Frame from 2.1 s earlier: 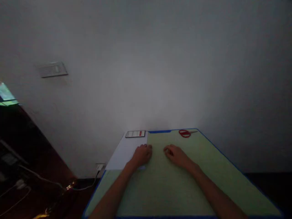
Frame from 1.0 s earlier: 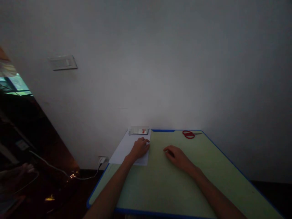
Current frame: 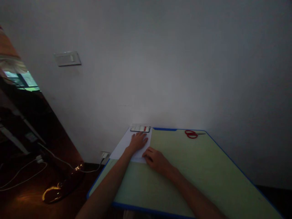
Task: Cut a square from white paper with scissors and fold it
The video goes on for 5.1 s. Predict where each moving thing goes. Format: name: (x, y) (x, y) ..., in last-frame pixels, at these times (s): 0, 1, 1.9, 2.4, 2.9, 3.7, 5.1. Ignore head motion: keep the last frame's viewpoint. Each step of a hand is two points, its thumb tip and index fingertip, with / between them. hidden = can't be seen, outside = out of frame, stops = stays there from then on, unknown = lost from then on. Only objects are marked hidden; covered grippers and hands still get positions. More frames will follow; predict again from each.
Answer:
white paper sheet: (132, 145) (138, 138) (135, 122) (138, 113) (148, 155) (159, 165) (160, 165)
left hand: (147, 138)/(147, 135) (138, 139)/(139, 141) (146, 149)/(146, 142) (142, 143)/(143, 140) unknown
right hand: (146, 157)/(142, 158) (151, 143)/(148, 144) (143, 113)/(142, 114) (149, 101)/(149, 101) (186, 182)/(174, 177) (176, 149)/(181, 139) (173, 145)/(172, 142)

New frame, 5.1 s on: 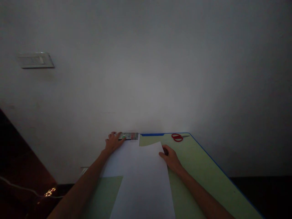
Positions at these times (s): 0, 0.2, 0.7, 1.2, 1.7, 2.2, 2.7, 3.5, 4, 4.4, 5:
white paper sheet: (147, 176) (146, 178) (146, 177) (146, 177) (147, 176) (152, 170) (153, 174) (153, 174) (153, 165) (152, 166) (155, 167)
left hand: (124, 137)/(120, 133) (126, 139)/(123, 134) (128, 139)/(126, 136) (123, 138)/(118, 135) (122, 135)/(122, 134) (136, 146)/(134, 143) (139, 151)/(138, 150) (139, 149)/(138, 148) (141, 150)/(140, 147) (140, 149)/(140, 147) (140, 149)/(140, 144)
right hand: (160, 153)/(159, 150) (160, 153)/(159, 150) (160, 153)/(158, 150) (160, 154)/(158, 150) (160, 151)/(159, 148) (162, 148)/(162, 146) (162, 151)/(161, 147) (161, 154)/(161, 147) (165, 149)/(165, 143) (164, 154)/(161, 141) (164, 150)/(163, 144)

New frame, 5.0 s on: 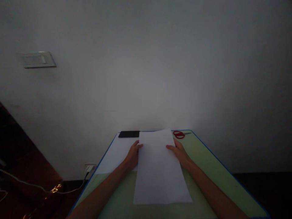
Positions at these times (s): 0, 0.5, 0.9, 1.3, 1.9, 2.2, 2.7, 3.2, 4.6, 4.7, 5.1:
white paper sheet: (158, 162) (158, 165) (156, 156) (156, 159) (155, 159) (154, 159) (157, 150) (149, 130) (171, 111) (173, 110) (175, 107)
left hand: (144, 146)/(143, 141) (144, 145)/(145, 141) (140, 143)/(139, 139) (135, 137)/(143, 137) (140, 143)/(137, 140) (139, 143)/(133, 141) (137, 143)/(130, 143) (131, 126)/(126, 117) (136, 94)/(130, 84) (135, 92)/(131, 88) (137, 91)/(129, 85)
right hand: (167, 146)/(165, 140) (164, 152)/(163, 136) (168, 150)/(164, 142) (168, 152)/(157, 146) (169, 155)/(157, 142) (159, 161)/(149, 147) (145, 161)/(136, 154) (155, 125)/(152, 127) (180, 101)/(179, 106) (182, 100)/(181, 103) (186, 97)/(184, 100)

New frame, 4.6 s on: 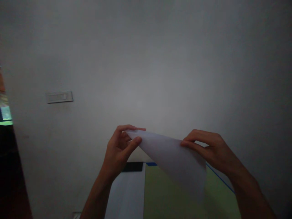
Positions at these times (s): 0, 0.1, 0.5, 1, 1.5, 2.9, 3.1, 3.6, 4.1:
white paper sheet: (176, 157) (178, 156) (179, 154) (185, 152) (185, 153) (172, 160) stops
left hand: (140, 139)/(135, 128) (139, 137)/(136, 132) (142, 137)/(134, 131) (141, 140)/(137, 139) (139, 141)/(135, 128) (159, 145)/(149, 131) (159, 145)/(150, 131) (159, 145)/(149, 132) (156, 143)/(151, 138)
right hand: (183, 144)/(184, 148) (186, 143)/(185, 145) (189, 140)/(188, 142) (195, 140)/(195, 142) (198, 140)/(197, 142) (188, 150)/(182, 143) (189, 149)/(183, 144) (190, 149)/(186, 146) (190, 150)/(186, 146)

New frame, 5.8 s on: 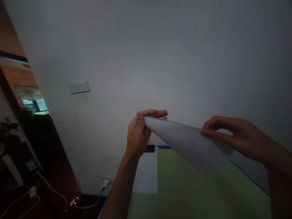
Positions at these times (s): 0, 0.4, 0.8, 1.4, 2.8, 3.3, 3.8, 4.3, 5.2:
white paper sheet: (195, 144) (198, 161) (203, 165) (202, 169) (187, 150) (182, 145) (189, 144) (199, 169) (198, 171)
left hand: (139, 111)/(157, 113) (158, 115)/(172, 120) (161, 117)/(174, 128) (161, 118)/(175, 130) (159, 118)/(170, 123) (153, 116)/(161, 117) (153, 116)/(159, 116) (147, 118)/(158, 116) (148, 117)/(156, 116)
right hand: (204, 132)/(204, 135) (187, 142)/(184, 121) (180, 134)/(175, 126) (184, 153)/(185, 146) (182, 139)/(176, 138) (183, 137)/(175, 137) (186, 136)/(179, 133) (184, 140)/(184, 145) (185, 141)/(184, 147)

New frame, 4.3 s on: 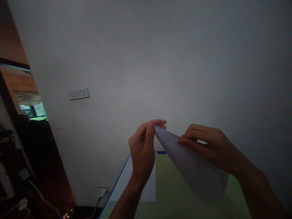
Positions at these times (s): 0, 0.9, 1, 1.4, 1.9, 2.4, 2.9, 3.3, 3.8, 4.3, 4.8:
white paper sheet: (194, 163) (193, 165) (193, 164) (191, 162) (194, 166) (195, 167) (192, 167) (182, 161) (185, 161) stops
left hand: (153, 124)/(161, 122) (154, 123)/(159, 123) (153, 123)/(159, 123) (155, 123)/(160, 123) (155, 122)/(161, 121) (159, 123)/(164, 119) (163, 124)/(166, 127) (159, 122)/(161, 124) (157, 121)/(158, 122) stops
right hand: (182, 141)/(183, 146) (183, 142)/(182, 148) (183, 142)/(183, 148) (183, 142)/(183, 148) (183, 142)/(182, 147) (183, 142)/(185, 149) (182, 142)/(181, 146) (184, 147)/(180, 145) (185, 144)/(183, 143) stops

